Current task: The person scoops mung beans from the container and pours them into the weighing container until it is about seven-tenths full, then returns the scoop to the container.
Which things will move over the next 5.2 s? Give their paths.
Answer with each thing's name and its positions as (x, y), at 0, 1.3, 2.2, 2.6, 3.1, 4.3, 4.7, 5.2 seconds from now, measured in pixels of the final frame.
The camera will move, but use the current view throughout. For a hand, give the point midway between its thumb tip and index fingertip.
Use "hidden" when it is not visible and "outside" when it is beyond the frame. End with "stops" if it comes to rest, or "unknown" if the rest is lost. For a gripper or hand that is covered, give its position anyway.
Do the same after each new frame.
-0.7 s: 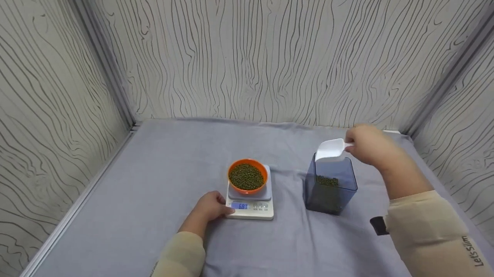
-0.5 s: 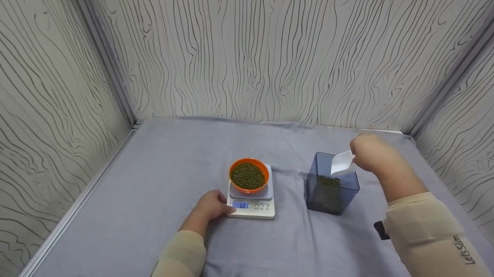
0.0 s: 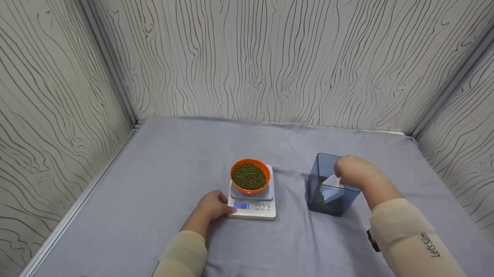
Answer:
white plastic scoop: (333, 189) (336, 178) (345, 176) (344, 172) (321, 159) (273, 164) (270, 162) (307, 148)
right hand: (346, 186) (354, 186) (368, 187) (366, 185) (344, 170) (292, 168) (288, 165) (329, 153)

